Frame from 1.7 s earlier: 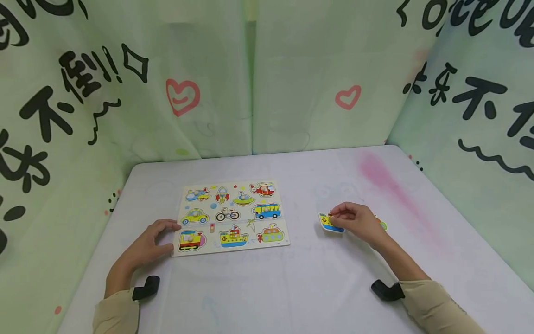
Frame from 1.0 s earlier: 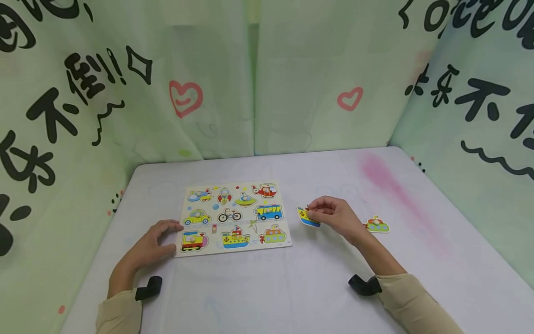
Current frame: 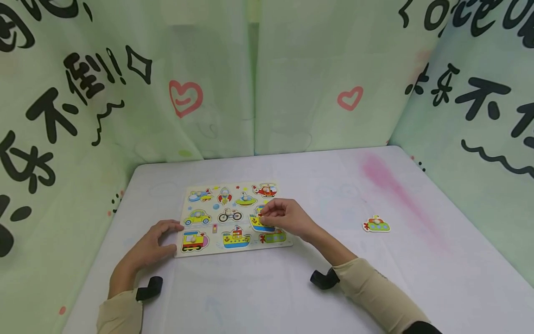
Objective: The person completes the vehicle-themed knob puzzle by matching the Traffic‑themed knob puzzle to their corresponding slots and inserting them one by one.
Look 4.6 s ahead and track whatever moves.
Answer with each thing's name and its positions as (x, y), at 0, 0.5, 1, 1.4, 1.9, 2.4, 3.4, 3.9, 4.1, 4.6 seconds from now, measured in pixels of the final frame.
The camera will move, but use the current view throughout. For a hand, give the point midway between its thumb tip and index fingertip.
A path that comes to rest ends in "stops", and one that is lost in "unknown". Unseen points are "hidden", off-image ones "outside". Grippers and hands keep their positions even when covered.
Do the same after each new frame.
yellow and blue ship puzzle piece: (263, 223) (244, 234) (235, 239) stops
right hand: (269, 217) (251, 228) (241, 233) (239, 234) (239, 233) (240, 234) (252, 228) (275, 221) (281, 222) (299, 225)

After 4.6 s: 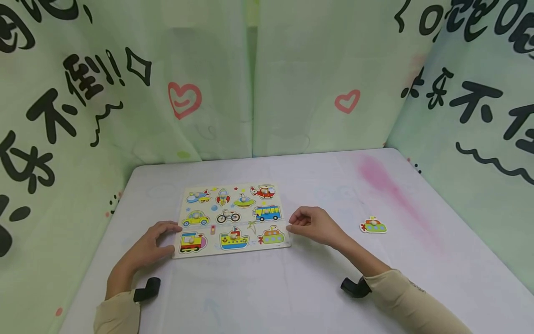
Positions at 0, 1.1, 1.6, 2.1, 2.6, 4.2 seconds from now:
green and yellow submarine puzzle piece: (373, 225) (373, 225) (372, 226) (372, 226) (372, 227) (347, 218)
right hand: (297, 226) (338, 224) (359, 222) (370, 223) (374, 223) (351, 216)

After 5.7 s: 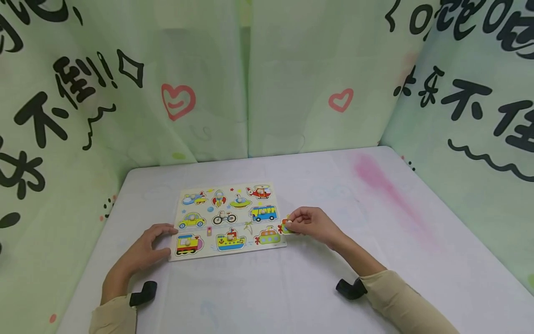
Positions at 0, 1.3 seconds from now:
green and yellow submarine puzzle piece: (290, 226) (268, 237)
right hand: (295, 223) (274, 233)

